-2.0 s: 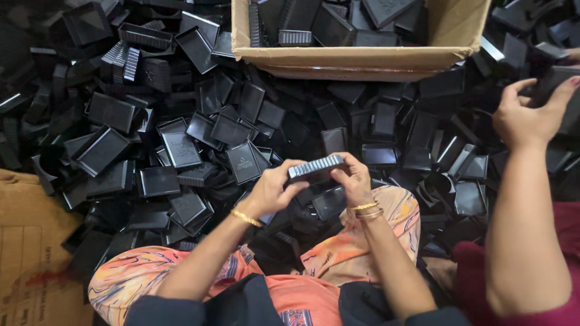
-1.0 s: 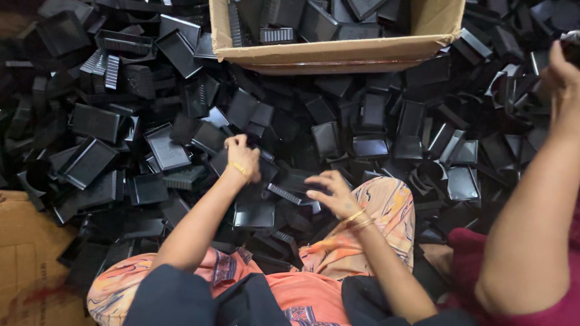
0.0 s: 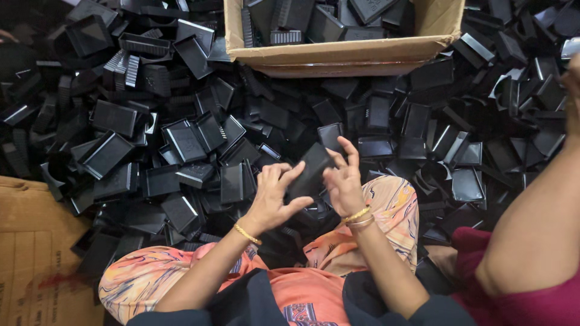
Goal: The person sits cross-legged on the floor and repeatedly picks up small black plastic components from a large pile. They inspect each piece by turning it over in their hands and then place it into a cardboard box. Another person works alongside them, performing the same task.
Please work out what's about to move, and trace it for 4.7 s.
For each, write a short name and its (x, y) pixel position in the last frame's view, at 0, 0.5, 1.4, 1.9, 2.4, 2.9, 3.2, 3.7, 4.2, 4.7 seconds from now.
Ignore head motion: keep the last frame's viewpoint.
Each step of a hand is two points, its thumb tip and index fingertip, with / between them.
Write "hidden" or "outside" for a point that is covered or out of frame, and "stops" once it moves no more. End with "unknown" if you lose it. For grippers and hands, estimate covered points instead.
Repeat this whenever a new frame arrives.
black plastic case: (310, 170) (342, 93) hidden hidden hidden hidden hidden hidden hidden hidden
black plastic case: hidden hidden (324, 189) (297, 187) (323, 174) hidden hidden hidden hidden hidden
black plastic case: hidden hidden hidden hidden hidden hidden hidden hidden (306, 158) (306, 173)
left hand: (311, 205)/(300, 165) (315, 107)/(312, 81) (249, 199)/(269, 185) (299, 203)/(291, 166) (310, 196)/(304, 169) (335, 36)/(338, 28) (282, 135)/(280, 126) (274, 131)/(277, 119) (255, 137)/(257, 127) (300, 189)/(301, 162)
right hand: (326, 172)/(338, 138) (324, 150)/(330, 133) (324, 188)/(324, 164) (304, 211)/(310, 162) (336, 178)/(337, 152) (300, 187)/(304, 173) (296, 207)/(303, 194) (304, 201)/(300, 195) (305, 186)/(315, 167) (317, 189)/(327, 151)

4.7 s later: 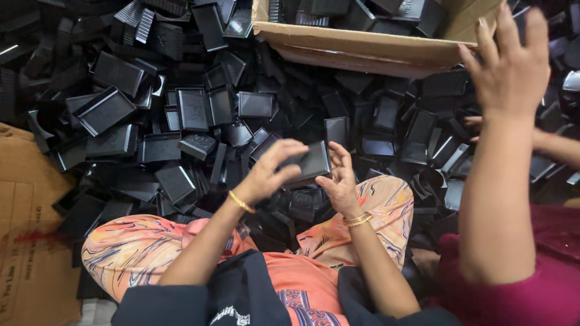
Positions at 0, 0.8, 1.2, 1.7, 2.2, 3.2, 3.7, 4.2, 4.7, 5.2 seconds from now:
black plastic case: (306, 163) (316, 165) (370, 30) hidden hidden hidden hidden hidden hidden hidden
black plastic tray: hidden hidden hidden (310, 170) (328, 161) (331, 140) hidden hidden hidden hidden
black plastic lid: hidden hidden hidden hidden (278, 115) (318, 138) hidden hidden hidden hidden
black plastic case: hidden hidden hidden hidden hidden hidden (263, 177) (305, 163) (319, 164) (334, 175)
left hand: (300, 177)/(304, 151) (299, 184)/(304, 159) (321, 60)/(335, 40) (289, 166)/(291, 146) (275, 133)/(278, 108) (289, 152)/(287, 127) (238, 173)/(235, 156) (307, 179)/(298, 151) (319, 194)/(314, 158) (317, 192)/(316, 166)
right hand: (315, 180)/(330, 144) (329, 175)/(336, 144) (318, 162)/(328, 138) (314, 179)/(323, 155) (336, 175)/(356, 142) (357, 131)/(358, 120) (262, 184)/(279, 155) (335, 161)/(318, 141) (351, 161)/(328, 141) (384, 157)/(350, 165)

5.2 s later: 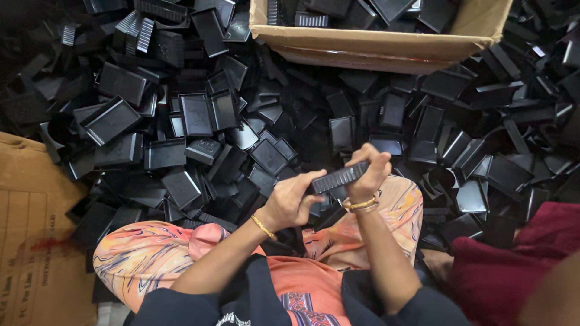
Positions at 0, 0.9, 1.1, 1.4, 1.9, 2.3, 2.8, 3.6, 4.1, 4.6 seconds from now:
black plastic case: hidden (252, 121) (267, 143) (306, 181) (306, 179) (312, 173) hidden hidden hidden hidden
black plastic case: hidden hidden hidden hidden hidden hidden hidden (368, 168) (326, 163) (339, 164)
left hand: (323, 195)/(321, 168) (258, 134)/(244, 113) (267, 161)/(247, 142) (299, 203)/(304, 176) (299, 205)/(306, 177) (294, 182)/(293, 159) (275, 138)/(280, 128) (310, 148)/(311, 142) (327, 183)/(320, 163) (324, 188)/(321, 159)
right hand: (391, 157)/(356, 166) (279, 168)/(294, 148) (290, 171)/(299, 145) (322, 203)/(329, 156) (316, 203)/(337, 151) (329, 178)/(327, 156) (306, 142)/(293, 131) (367, 173)/(378, 147) (336, 181)/(348, 146) (353, 169)/(358, 139)

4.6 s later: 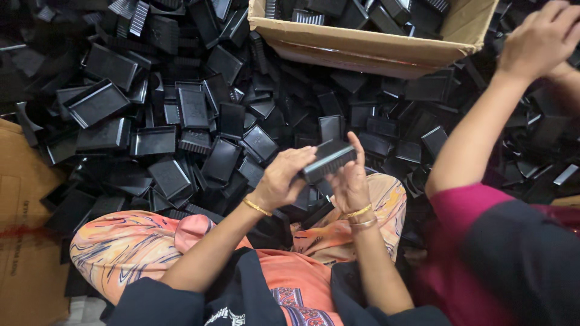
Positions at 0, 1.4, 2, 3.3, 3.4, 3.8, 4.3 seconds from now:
black plastic case: hidden hidden (295, 160) (315, 154) (327, 151) (319, 147) hidden
left hand: (313, 183)/(312, 154) (294, 121)/(295, 116) (289, 182)/(292, 156) (305, 181)/(310, 150) (305, 170)/(309, 142) (301, 155)/(300, 135) (266, 132)/(267, 122)
right hand: (341, 166)/(347, 138) (285, 191)/(306, 178) (314, 186)/(325, 155) (340, 165)/(355, 130) (348, 155)/(355, 126) (335, 153)/(342, 131) (351, 75)/(374, 58)

